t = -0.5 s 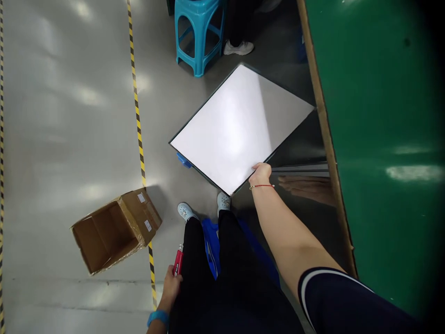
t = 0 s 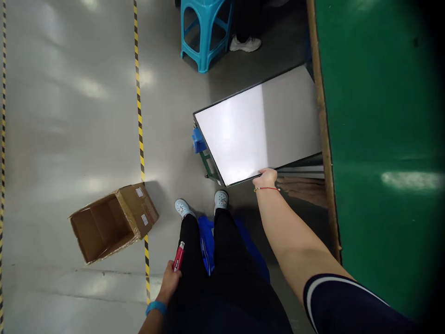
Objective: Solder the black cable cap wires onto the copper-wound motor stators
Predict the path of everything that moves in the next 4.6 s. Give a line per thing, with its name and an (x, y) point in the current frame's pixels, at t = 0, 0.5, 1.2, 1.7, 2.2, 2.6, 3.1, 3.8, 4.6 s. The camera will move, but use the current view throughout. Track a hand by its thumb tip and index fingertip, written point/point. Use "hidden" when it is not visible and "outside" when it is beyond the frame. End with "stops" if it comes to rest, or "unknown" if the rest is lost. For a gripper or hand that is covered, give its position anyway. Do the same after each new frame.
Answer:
taped brown cardboard box: (113, 223) (113, 223) (113, 223) (112, 231) (115, 226) (118, 222) (97, 221) (91, 224) (92, 218)
red utility knife: (179, 257) (189, 248) (209, 230) (186, 234) (157, 231) (128, 228) (76, 239) (151, 218) (52, 190)
green metal stool with white top: (248, 132) (256, 136) stops

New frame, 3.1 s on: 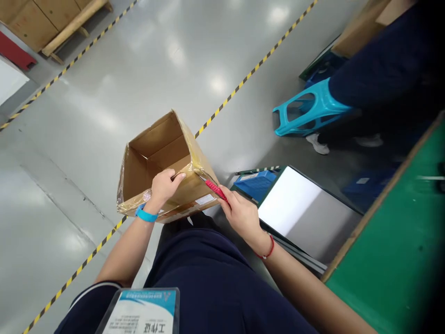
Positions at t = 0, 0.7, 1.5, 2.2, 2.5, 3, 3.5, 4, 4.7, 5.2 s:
taped brown cardboard box: (165, 169) (165, 169) (171, 166) (178, 171) (168, 157) (169, 145) (180, 165) (178, 171) (190, 173) (186, 172)
red utility knife: (216, 190) (238, 209) (225, 154) (194, 206) (235, 208) (257, 225) (257, 242) (305, 210) (239, 168) (202, 229)
left hand: (181, 175)/(170, 183) (200, 195)/(191, 205) (199, 206)/(188, 216) unknown
right hand: (218, 199)/(217, 185) (250, 225)/(246, 210) (225, 172)/(226, 159) (204, 227)/(197, 202) (235, 221)/(226, 204) (259, 241)/(243, 212) (261, 253)/(243, 231) (287, 216)/(279, 206) (234, 187)/(244, 167) (214, 243)/(207, 227)

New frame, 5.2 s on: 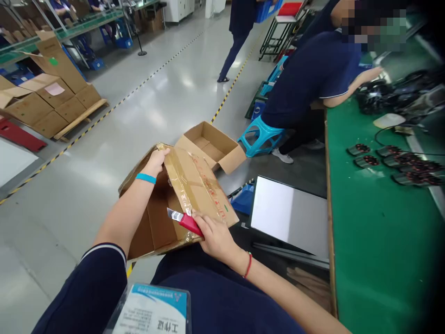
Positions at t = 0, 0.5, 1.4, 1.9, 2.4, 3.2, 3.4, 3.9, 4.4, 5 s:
taped brown cardboard box: (177, 199) (170, 181) (168, 198) (166, 197) (163, 205) (139, 210) (139, 210) (146, 204) (155, 196) (154, 195)
red utility knife: (186, 222) (211, 197) (195, 197) (246, 212) (185, 187) (196, 232) (191, 233) (195, 238) (211, 236) (185, 188)
left hand: (170, 145)/(174, 151) (165, 177)/(166, 172) (176, 202)/(176, 200) (177, 219)/(176, 220) (189, 232)/(186, 240) (178, 232)/(177, 236) (179, 233)/(179, 235) (183, 237)/(186, 239) (187, 229)/(186, 233) (186, 225)/(187, 227)
right hand: (198, 234)/(187, 217) (212, 205)/(210, 194) (201, 203)/(200, 193) (237, 215)/(239, 207) (187, 202)/(188, 193) (205, 245)/(198, 229) (196, 243)/(195, 230) (203, 248)/(201, 236) (217, 248)/(217, 234) (185, 202)/(191, 189)

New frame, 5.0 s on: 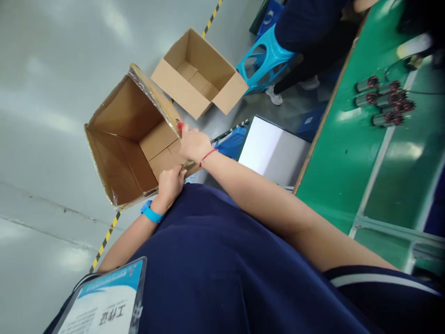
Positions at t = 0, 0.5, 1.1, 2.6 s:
taped brown cardboard box: (138, 139) (147, 137) (141, 124) (142, 142)
red utility knife: (181, 128) (201, 145) (209, 160) hidden
left hand: (184, 172)/(184, 174) (160, 131)/(162, 132) (131, 77)/(129, 74) (198, 186)/(193, 189)
right hand: (182, 146)/(187, 128) (203, 157)/(202, 144) (211, 165)/(205, 158) unknown

